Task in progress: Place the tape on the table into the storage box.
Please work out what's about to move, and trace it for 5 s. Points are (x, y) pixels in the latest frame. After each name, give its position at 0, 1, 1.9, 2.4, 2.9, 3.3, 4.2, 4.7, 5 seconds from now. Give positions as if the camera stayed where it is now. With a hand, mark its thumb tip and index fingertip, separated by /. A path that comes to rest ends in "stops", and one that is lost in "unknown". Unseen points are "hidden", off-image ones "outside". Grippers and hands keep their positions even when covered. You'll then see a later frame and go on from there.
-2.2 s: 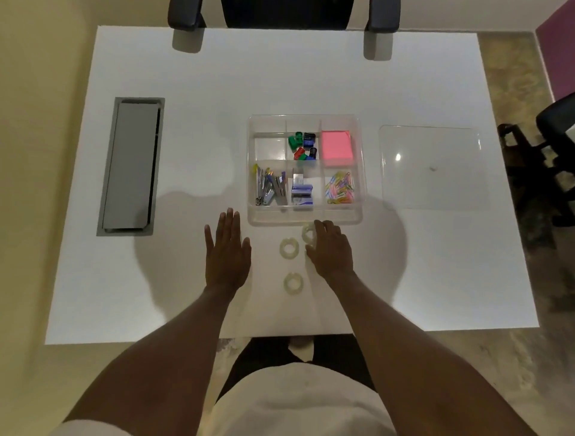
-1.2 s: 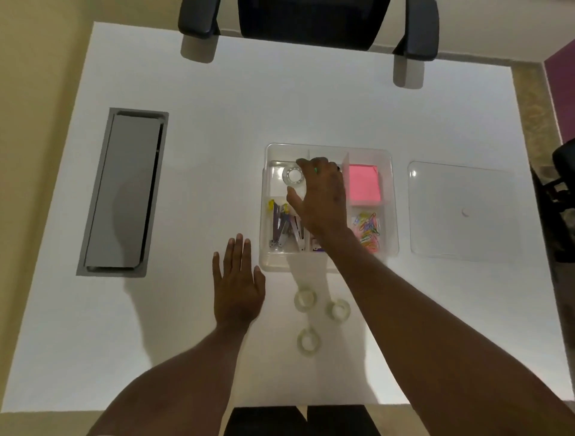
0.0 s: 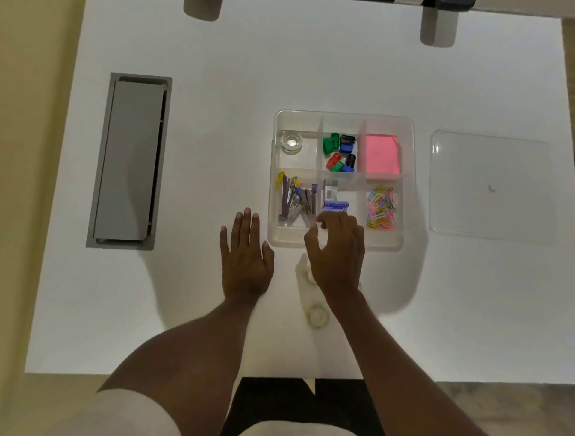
clear tape roll: (311, 273) (315, 183) (309, 155) (307, 142) stops
clear tape roll: (346, 288) (346, 288) (346, 288) (346, 288) (346, 289) (326, 235) hidden hidden (290, 156)
right hand: (314, 230)/(319, 225) (306, 192)/(322, 168) (322, 146)/(315, 138) (326, 215)/(326, 209) (335, 299)/(345, 276) (315, 237)/(332, 222) (279, 157)/(295, 127) (286, 155)/(296, 140) (302, 200)/(306, 195)

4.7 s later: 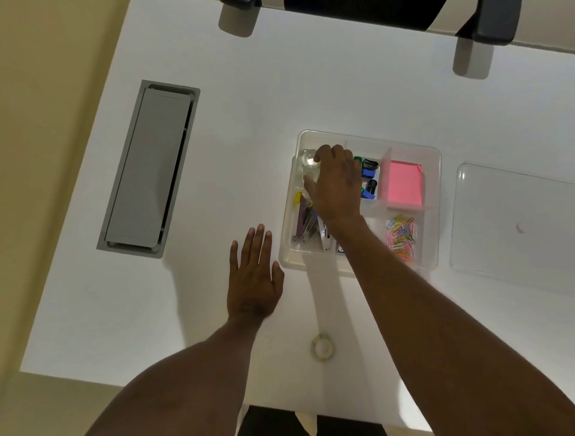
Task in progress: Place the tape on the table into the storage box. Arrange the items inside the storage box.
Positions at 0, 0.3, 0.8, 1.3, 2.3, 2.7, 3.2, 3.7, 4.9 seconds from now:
clear tape roll: (323, 347) (323, 347) (325, 348) (325, 311) (326, 178) stops
left hand: (273, 262)/(264, 231) (275, 262)/(266, 233) (274, 263)/(264, 234) (274, 262)/(264, 233) (273, 262)/(264, 232) (273, 262)/(264, 232) (272, 262)/(263, 231) (265, 250)/(263, 228) (321, 169)/(308, 152)
right hand: (307, 176)/(318, 162) (319, 225)/(324, 220) (313, 349)/(335, 324) (312, 317)/(331, 295) (319, 174)/(334, 158) (315, 177)/(332, 159) (333, 176)/(333, 165) (345, 191)/(343, 177) (340, 174)/(338, 171)

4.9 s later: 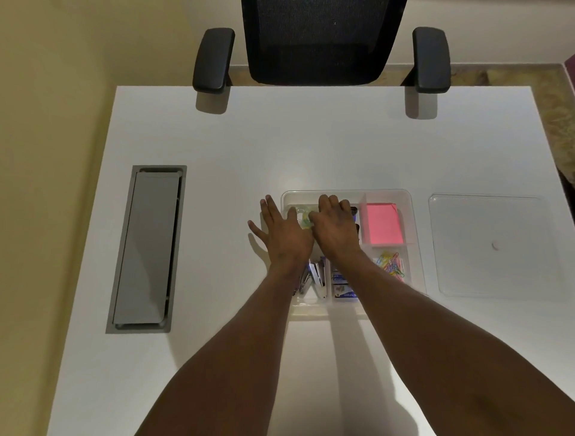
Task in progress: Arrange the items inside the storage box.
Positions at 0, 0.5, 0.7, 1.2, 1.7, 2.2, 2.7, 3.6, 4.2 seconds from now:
clear tape roll: hidden hidden hidden hidden hidden hidden (314, 236) (314, 243) (314, 248)
left hand: (306, 224)/(292, 209) (302, 227)/(296, 214) (295, 232)/(289, 223) (297, 237)/(292, 232) (309, 230)/(297, 233) (308, 227)/(300, 224) (304, 232)/(299, 229) (299, 235)/(294, 231) (291, 254)/(277, 231)
right hand: (324, 225)/(322, 222) (320, 218)/(316, 215) (326, 218)/(319, 210) (322, 230)/(321, 224) (326, 228)/(320, 224) (320, 238)/(320, 231) (331, 237)/(325, 229) (310, 234)/(305, 209) (394, 240)/(414, 223)

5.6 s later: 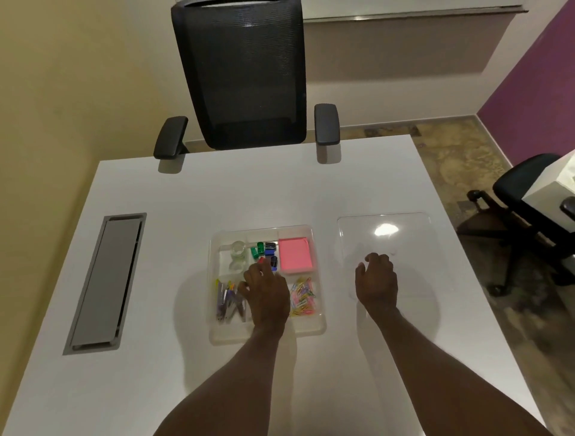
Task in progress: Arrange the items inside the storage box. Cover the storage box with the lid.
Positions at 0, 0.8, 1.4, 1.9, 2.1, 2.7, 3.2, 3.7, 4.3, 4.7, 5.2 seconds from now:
clear plastic lid: (388, 254) (388, 254) (393, 256) (390, 231) (369, 229) (262, 222) (237, 235) (254, 270) (262, 278) stops
left hand: (279, 277)/(270, 263) (353, 254)/(338, 246) (352, 257)/(338, 252) (330, 239)/(333, 234) (302, 237)/(305, 232) (177, 232)/(183, 226) (153, 235)/(166, 242) (195, 271)/(191, 264) (206, 279)/(201, 275) (206, 277)/(205, 273) (208, 270)/(205, 267)
right hand: (366, 265)/(371, 262) (434, 242)/(441, 240) (432, 249)/(442, 249) (437, 222)/(437, 221) (421, 215)/(420, 215) (342, 205)/(336, 209) (326, 227)/(310, 227) (302, 262)/(317, 244) (304, 271)/(318, 256) (305, 265)/(319, 251) (306, 269)/(320, 257)

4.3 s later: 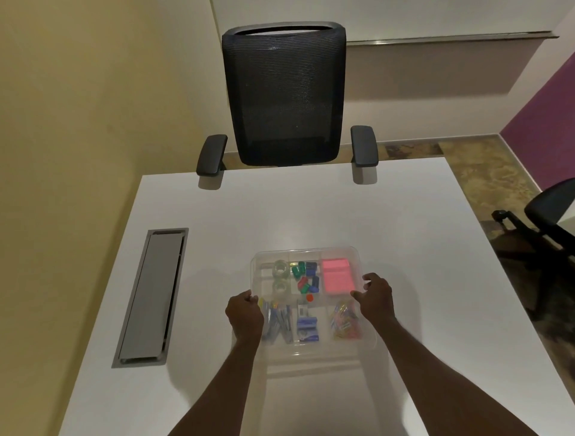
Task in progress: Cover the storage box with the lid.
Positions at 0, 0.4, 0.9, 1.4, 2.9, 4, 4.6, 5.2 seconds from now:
left hand: (255, 299)/(249, 294) (254, 296)/(252, 292) (255, 289)/(251, 286) (256, 293)/(259, 299) (310, 251)/(308, 247) (333, 269)/(328, 248) (289, 263)/(285, 242) (270, 272)/(258, 253)
right hand: (352, 295)/(365, 279) (352, 288)/(365, 275) (353, 293)/(365, 280) (352, 291)/(365, 279) (353, 251)/(351, 251) unknown

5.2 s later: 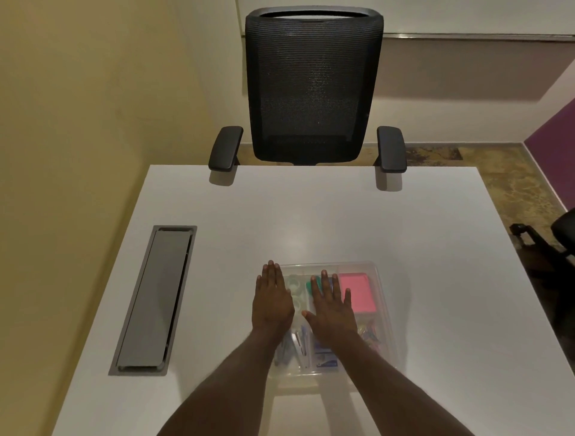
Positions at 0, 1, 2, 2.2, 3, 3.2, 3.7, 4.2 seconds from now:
clear tape roll: (294, 284) (294, 284) (294, 284) (294, 284) (294, 284) (294, 284) (294, 284) (298, 273)
clear tape roll: (295, 304) (295, 304) (295, 304) (295, 304) (295, 304) (295, 304) (295, 304) (299, 293)
clear plastic lid: (323, 315) (323, 315) (323, 315) (323, 315) (323, 315) (323, 315) (323, 315) (330, 305)
left hand: (285, 283)/(273, 261) (362, 352)/(354, 304) (335, 343)/(329, 312) (325, 371)/(319, 338) (304, 393)/(282, 362) (296, 376)/(284, 355) (285, 323)/(259, 312) (292, 305)/(283, 319)
right hand: (301, 307)/(317, 276) (378, 384)/(387, 354) (329, 385)/(333, 344) (327, 388)/(333, 345) (323, 394)/(332, 346) (326, 379)/(331, 345) (372, 323)/(395, 306) (372, 314)/(382, 315)

